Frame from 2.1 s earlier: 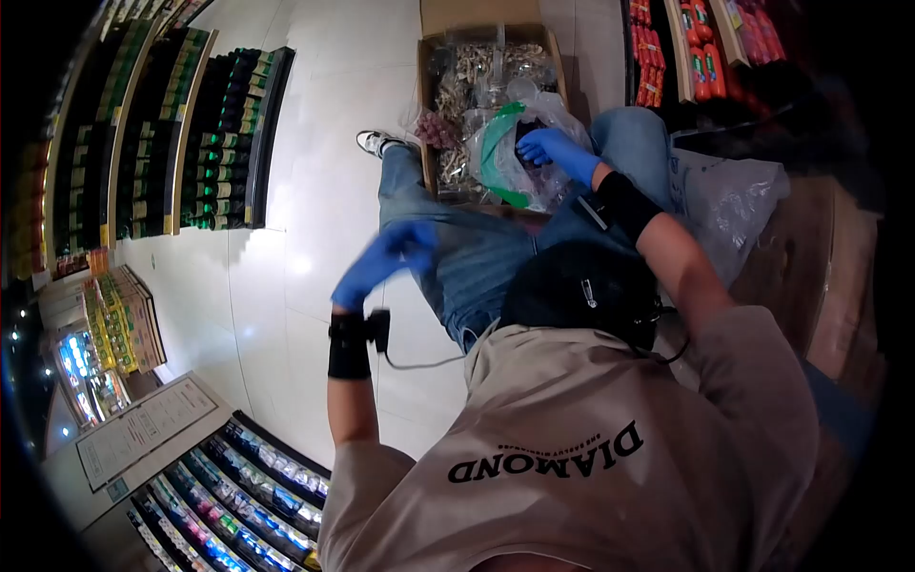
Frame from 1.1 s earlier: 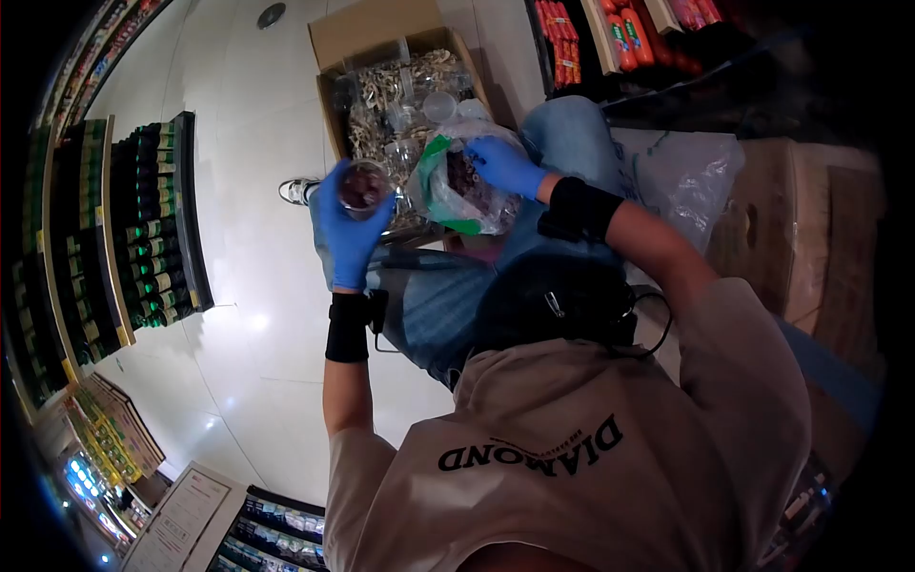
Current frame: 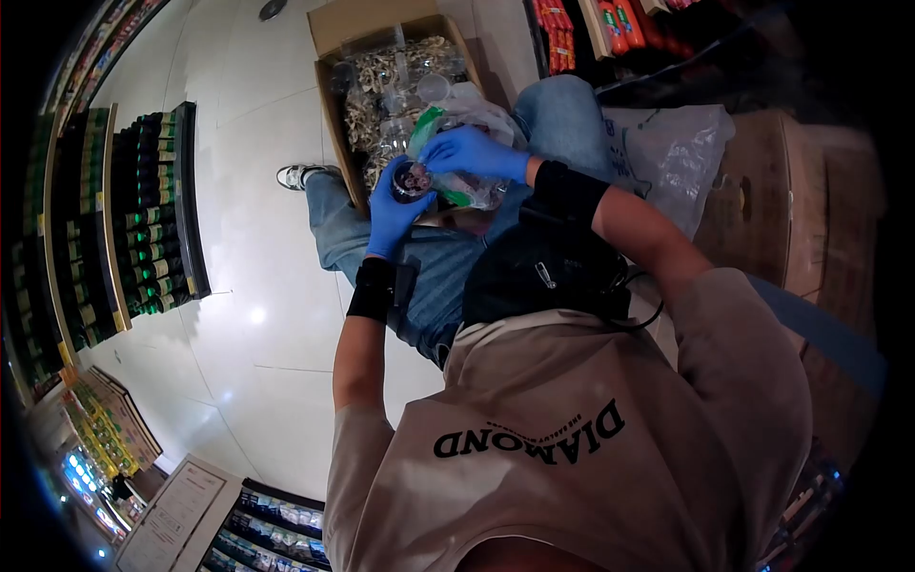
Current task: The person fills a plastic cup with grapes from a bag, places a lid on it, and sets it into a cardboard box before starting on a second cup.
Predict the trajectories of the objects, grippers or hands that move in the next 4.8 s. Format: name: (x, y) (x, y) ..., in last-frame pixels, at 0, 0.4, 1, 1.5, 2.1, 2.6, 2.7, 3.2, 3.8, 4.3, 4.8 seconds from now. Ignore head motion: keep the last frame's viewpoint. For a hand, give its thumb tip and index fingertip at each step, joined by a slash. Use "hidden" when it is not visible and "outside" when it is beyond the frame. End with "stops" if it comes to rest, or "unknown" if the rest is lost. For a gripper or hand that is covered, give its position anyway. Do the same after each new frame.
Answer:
left hand: (433, 191)/(407, 154) (432, 191)/(408, 156) (435, 193)/(413, 156) (435, 192)/(414, 158) (435, 192)/(412, 157) (435, 193)/(412, 157) (434, 191)/(411, 156) (413, 194)/(402, 174) (413, 199)/(401, 179) (415, 200)/(403, 180) (434, 190)/(413, 157)
right hand: (430, 167)/(423, 158) (464, 145)/(457, 140) (464, 169)/(457, 165) (469, 164)/(463, 160) (432, 161)/(429, 156) (458, 144)/(450, 141) (458, 148)/(452, 148) (386, 187)/(375, 164) (366, 189)/(344, 165) (368, 184)/(348, 165) (439, 148)/(446, 151)

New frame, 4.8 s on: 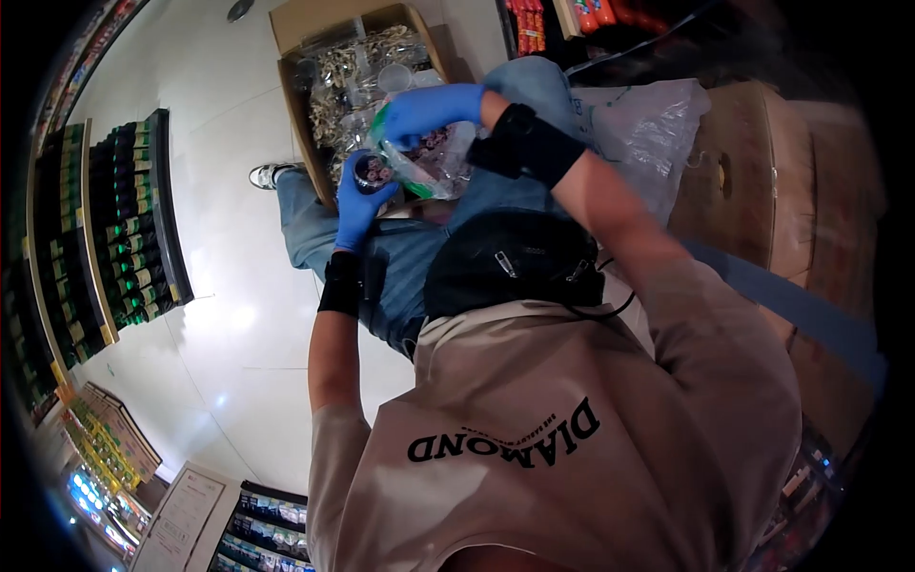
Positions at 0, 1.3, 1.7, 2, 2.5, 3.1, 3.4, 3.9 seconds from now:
clear plastic cup of dark purple fruit: (375, 173) (398, 167) (382, 177) (382, 179) (352, 178) (330, 190) (324, 191) (398, 179)
left hand: (395, 182)/(372, 150) (417, 188)/(393, 144) (406, 191)/(385, 152) (405, 192)/(382, 158) (384, 189)/(347, 159) (354, 192)/(322, 173) (356, 192)/(319, 168) (419, 199)/(399, 154)
right hand: (394, 140)/(402, 142) (395, 152)/(386, 143) (402, 140)/(403, 132) (385, 165)/(375, 158) (422, 146)/(413, 142) (426, 153)/(423, 149) (416, 140)/(415, 135) (410, 125)/(408, 128)

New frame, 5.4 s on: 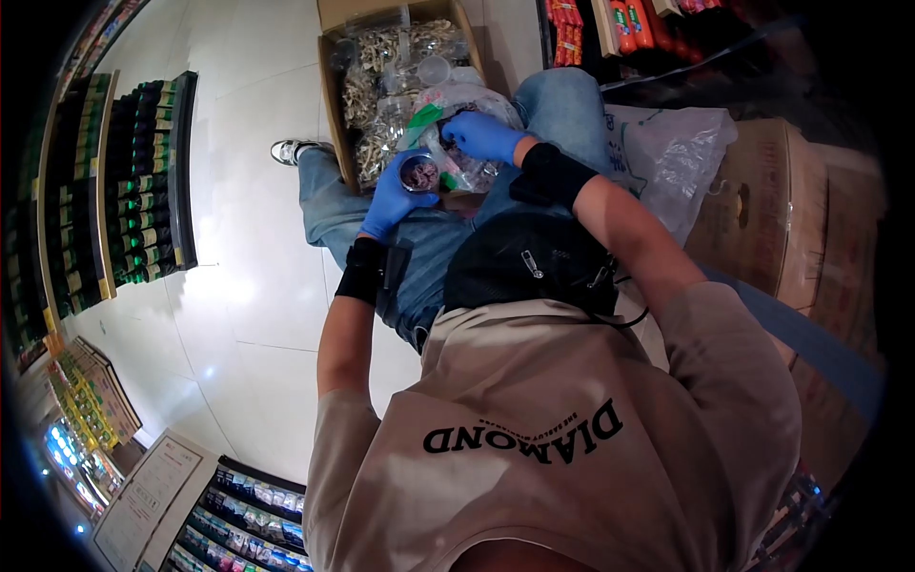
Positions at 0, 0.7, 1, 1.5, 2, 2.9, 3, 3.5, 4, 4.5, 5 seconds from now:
clear plastic cup of dark purple fruit: (419, 174) (419, 174) (419, 174) (419, 173) (419, 173) (394, 175) (397, 175) (406, 177) stops
left hand: (438, 196)/(426, 150) (438, 194)/(424, 150) (437, 195)/(423, 151) (437, 194)/(424, 151) (438, 193)/(423, 151) (421, 189)/(401, 152) (418, 188)/(396, 150) (427, 192)/(406, 155) stops
right hand: (457, 136)/(453, 138) (417, 162)/(410, 154) (433, 133)/(434, 130) (459, 142)/(448, 135) (420, 160)/(411, 146) (463, 151)/(460, 152) (461, 145)/(458, 145) (440, 136)/(435, 134) (410, 168)/(400, 162) (453, 141)/(442, 135) (450, 148)/(440, 139)

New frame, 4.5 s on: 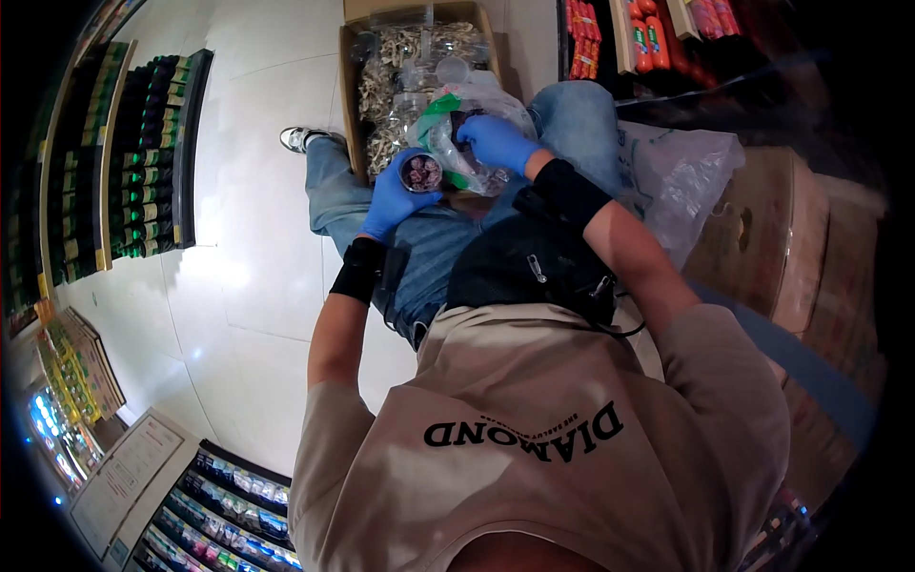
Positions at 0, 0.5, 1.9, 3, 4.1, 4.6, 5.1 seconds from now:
clear plastic cup of dark purple fruit: (420, 173) (421, 173) (396, 173) (415, 174) (402, 168) (395, 175) (407, 172)
left hand: (439, 191)/(423, 152) (439, 191)/(423, 151) (426, 183)/(401, 143) (434, 190)/(417, 151) (430, 180)/(402, 145) (419, 188)/(390, 157) (432, 185)/(407, 149)
right hand: (467, 142)/(456, 135) (463, 149)/(453, 138) (468, 133)/(461, 125) (451, 126)/(451, 119) (465, 140)/(458, 133) (462, 152)/(456, 143) (460, 138)/(460, 135)

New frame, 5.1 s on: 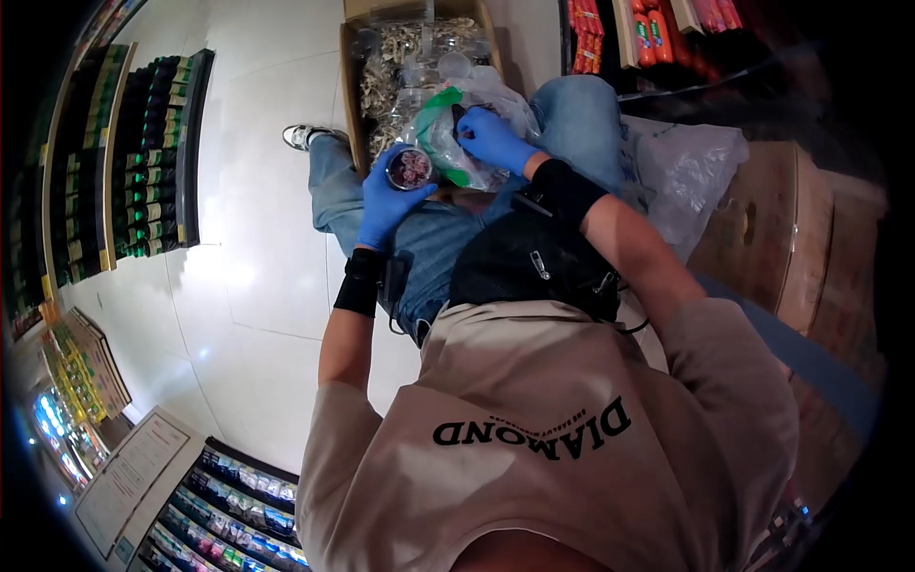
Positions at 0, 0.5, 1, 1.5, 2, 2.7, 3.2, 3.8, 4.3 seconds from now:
right hand: (462, 135)/(462, 132) (443, 140)/(442, 139) (446, 151)/(446, 143) (426, 164)/(413, 150) (437, 172)/(417, 176) (437, 168)/(413, 169) (471, 126)/(457, 125) (470, 123)/(472, 116) (423, 159)/(418, 147)

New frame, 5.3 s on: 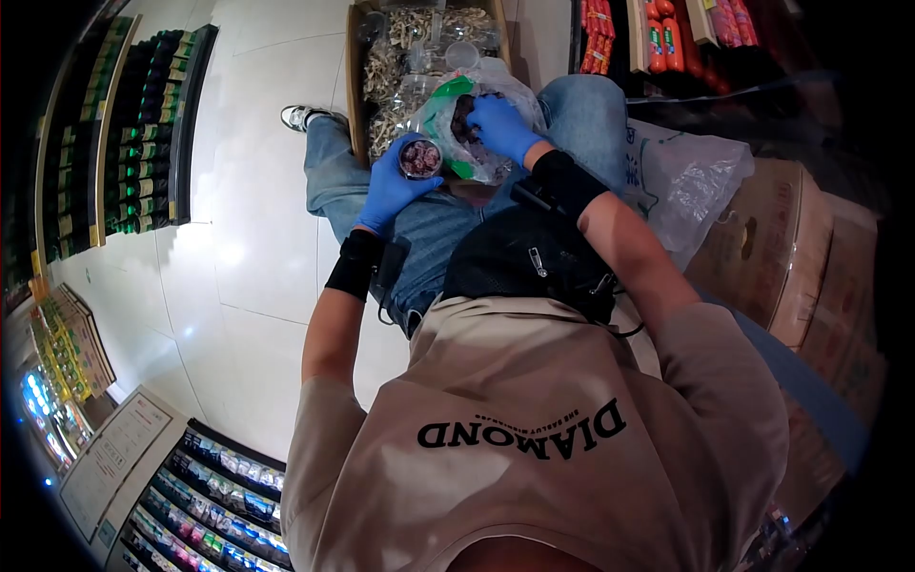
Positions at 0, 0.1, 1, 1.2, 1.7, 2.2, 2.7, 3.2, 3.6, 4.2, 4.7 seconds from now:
right hand: (476, 126)/(474, 122) (474, 126)/(472, 121) (472, 112)/(464, 108) (478, 117)/(469, 107) (481, 119)/(478, 114) (441, 134)/(437, 126) (446, 134)/(439, 122) (452, 141)/(433, 141) (451, 143)/(433, 143) (455, 146)/(441, 147) (478, 119)/(473, 115)

